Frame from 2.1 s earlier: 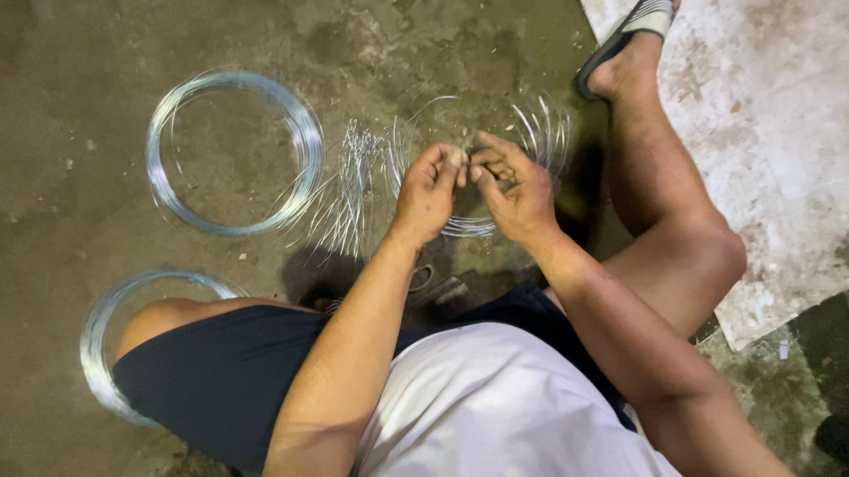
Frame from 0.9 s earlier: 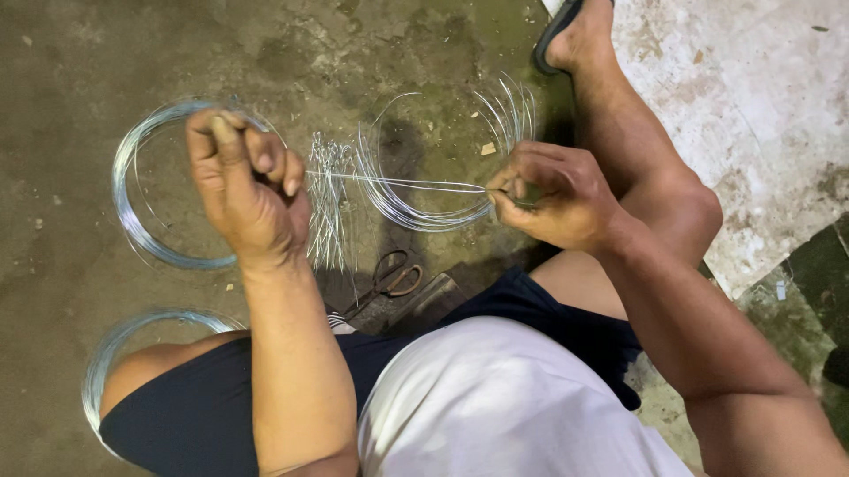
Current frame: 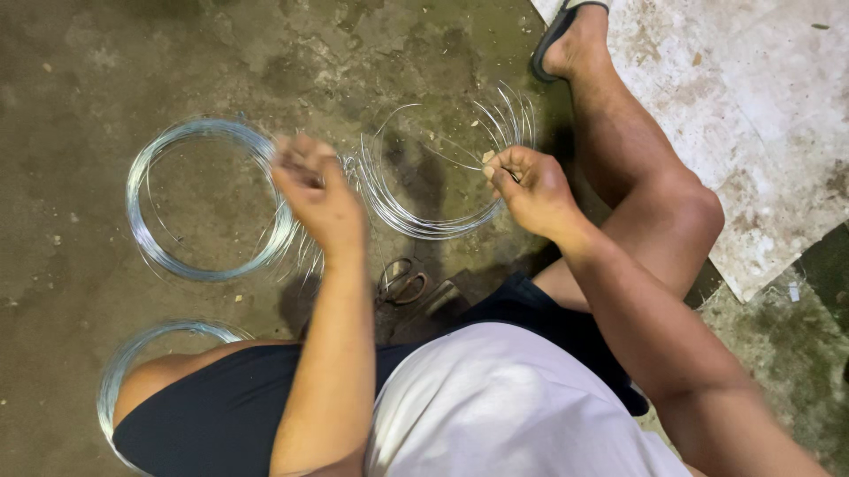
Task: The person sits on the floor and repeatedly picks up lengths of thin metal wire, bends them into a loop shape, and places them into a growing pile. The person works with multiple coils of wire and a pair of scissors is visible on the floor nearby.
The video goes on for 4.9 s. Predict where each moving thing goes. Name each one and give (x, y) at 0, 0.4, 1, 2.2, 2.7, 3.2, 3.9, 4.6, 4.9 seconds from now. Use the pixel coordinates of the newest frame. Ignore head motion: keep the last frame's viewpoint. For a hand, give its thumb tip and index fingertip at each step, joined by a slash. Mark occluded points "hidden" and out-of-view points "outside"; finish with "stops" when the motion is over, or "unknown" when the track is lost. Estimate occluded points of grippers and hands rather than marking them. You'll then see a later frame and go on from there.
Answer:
thin metal wire length: (451, 159) (416, 175) (450, 193) (450, 196) (418, 139) (384, 124) (455, 207) (483, 195) (506, 161)
left hand: (326, 146)/(300, 136) (454, 197)/(447, 183) (444, 188)/(445, 185) (445, 191)/(448, 206) (452, 203)/(448, 211) (452, 196)/(452, 202) (459, 207)/(460, 223) (465, 210)/(465, 208) (453, 216)/(455, 211)
right hand: (489, 173)/(487, 173) (471, 193)/(464, 194) (462, 192)/(454, 195) (461, 205)/(465, 197) (466, 202)/(463, 206) (474, 200)/(469, 197) (472, 224)/(469, 213) (499, 154)/(510, 173) (569, 53)/(572, 77)

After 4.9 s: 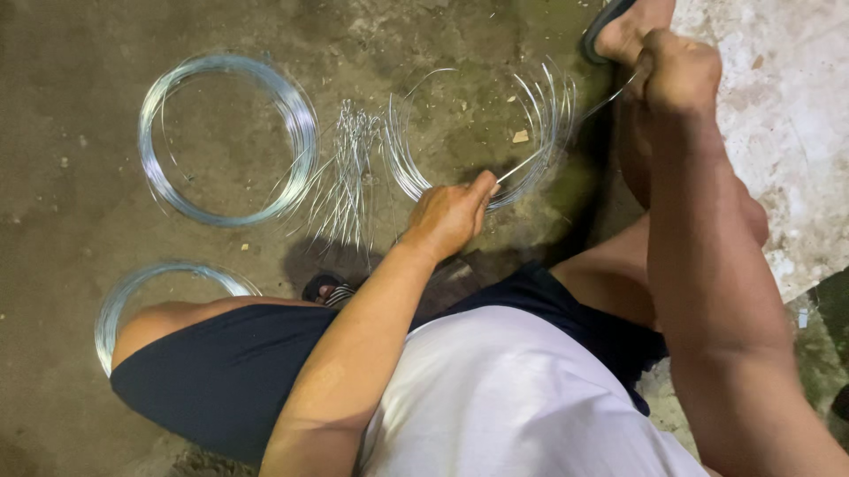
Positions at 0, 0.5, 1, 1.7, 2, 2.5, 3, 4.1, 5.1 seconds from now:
thin metal wire length: (554, 142) (359, 192) hidden hidden hidden hidden hidden hidden hidden
thin metal wire length: hidden hidden hidden (451, 187) (458, 200) (623, 189) (630, 186) (466, 137) (487, 127)
bundle of curved cut wires: (497, 201) (497, 201) (458, 168) (442, 185) (440, 208) (459, 218) (471, 224) stops
left hand: (488, 194)/(490, 188) (343, 179)/(350, 191) (350, 218)/(328, 200) (430, 176)/(415, 167) (404, 160)/(397, 156) (395, 166)/(399, 160) (404, 151)/(402, 154) (413, 127)/(418, 113) (477, 147)/(481, 134)
right hand: (649, 29)/(646, 57) (486, 193)/(486, 181) (488, 209)/(490, 202) (477, 189)/(473, 184) (487, 208)/(487, 201) (612, 202)/(611, 192) (660, 159)/(673, 154) (523, 201)/(516, 172) (503, 130)/(512, 96)

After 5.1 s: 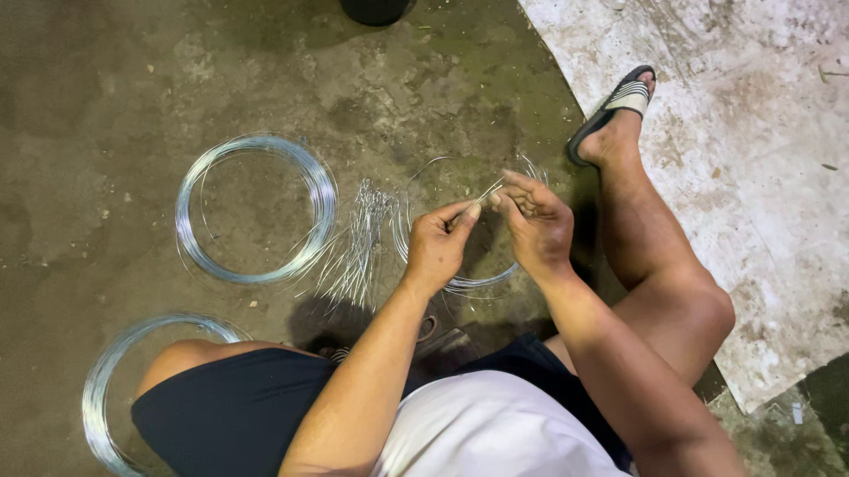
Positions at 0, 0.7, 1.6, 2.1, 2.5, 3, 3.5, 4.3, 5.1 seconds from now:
thin metal wire length: (484, 196) (466, 192) (438, 225) (445, 229) (471, 187) (499, 241) (496, 240) (485, 226) (486, 179)
left hand: (476, 211)/(479, 202) (452, 192)/(462, 193) (297, 160)/(313, 159) (305, 164)/(321, 163) (431, 191)/(425, 180) (497, 242)/(497, 235) (492, 235)/(494, 232) (490, 241)/(489, 254) (502, 238)/(498, 253)
right hand: (497, 198)/(505, 172) (482, 207)/(489, 176) (506, 247)/(516, 242) (511, 256)/(517, 252) (512, 224)/(513, 225) (503, 247)/(502, 247) (506, 242)/(502, 246) (506, 257)/(516, 257) (518, 250)/(520, 244)

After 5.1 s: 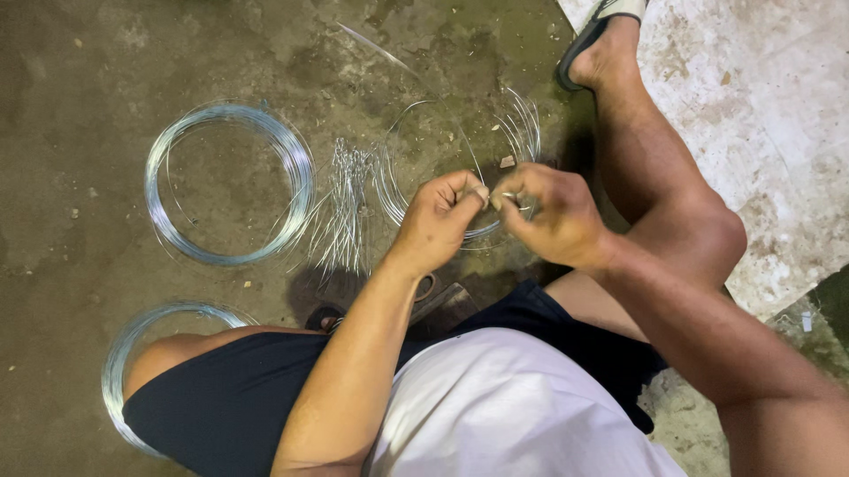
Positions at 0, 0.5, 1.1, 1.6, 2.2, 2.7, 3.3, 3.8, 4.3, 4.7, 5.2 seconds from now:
thin metal wire length: (458, 130) (451, 110) (476, 174) (442, 159) (420, 149) hidden hidden hidden hidden hidden hidden
bundle of curved cut wires: (474, 233) (474, 233) (474, 233) (474, 233) (474, 233) (474, 233) (483, 213) (482, 218) (485, 232) (488, 232) (492, 235)
left hand: (485, 193)/(482, 210) (485, 200)/(481, 199) (479, 198)/(481, 204) (485, 183)/(488, 163) (477, 178)/(478, 170) (401, 212)/(408, 209) (376, 251)/(372, 248) (382, 259)/(361, 235) (401, 244)/(397, 227) (425, 249)/(415, 229) (452, 194)/(442, 188)
right hand: (502, 205)/(503, 198) (508, 195)/(499, 203) (497, 209)/(503, 200) (489, 190)/(490, 179) unknown

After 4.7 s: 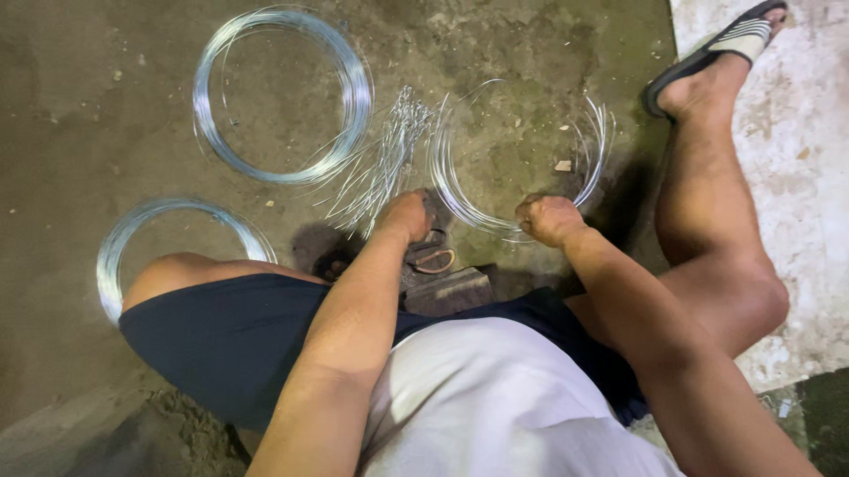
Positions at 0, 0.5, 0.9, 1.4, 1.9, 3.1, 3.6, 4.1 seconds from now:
thin metal wire length: hidden (508, 214) (506, 202) (518, 278) (540, 157) (550, 147) (475, 205) (499, 186)
bundle of curved cut wires: (504, 228) (508, 236) (538, 250) stops
left hand: (431, 220)/(428, 196) (478, 172)/(469, 163) (405, 132)/(409, 122) (426, 115)/(430, 97) (516, 145)/(527, 128) (536, 166)/(537, 154) (472, 114)/(488, 107) (416, 96)/(436, 89)
right hand: (524, 225)/(523, 221) (539, 228)/(538, 221) (586, 224)/(586, 206) (657, 180)/(667, 165) (570, 187)/(564, 165) (564, 149)/(573, 132) (483, 217)/(487, 198) (536, 215)/(540, 207)

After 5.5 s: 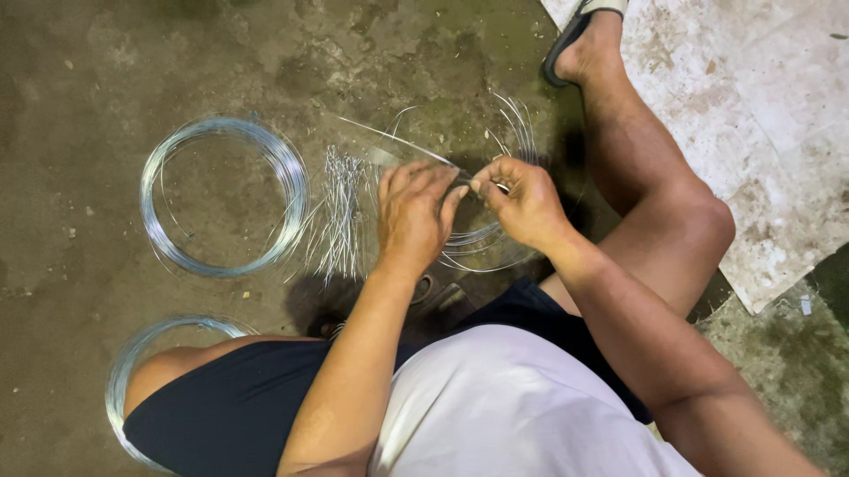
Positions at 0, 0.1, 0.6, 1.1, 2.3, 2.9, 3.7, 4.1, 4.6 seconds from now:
thin metal wire length: (431, 156) (434, 165) (470, 194) (470, 194) (472, 202) (453, 128) (481, 197) (502, 184) (433, 167)
left hand: (459, 189)/(451, 171) (463, 194)/(460, 178) (464, 193)/(466, 187) (464, 196)/(460, 201) (471, 201)/(468, 219) (473, 202)/(467, 205) (473, 204)/(476, 192) (473, 211)/(476, 205) (408, 200)/(413, 186)
right hand: (480, 187)/(479, 187) (478, 192)/(477, 193) (483, 198)/(476, 200) (477, 196)/(474, 199) (492, 220)/(491, 212) (486, 201)/(483, 205) (497, 196)/(498, 196) (534, 141)/(534, 157) (552, 72)/(548, 73)

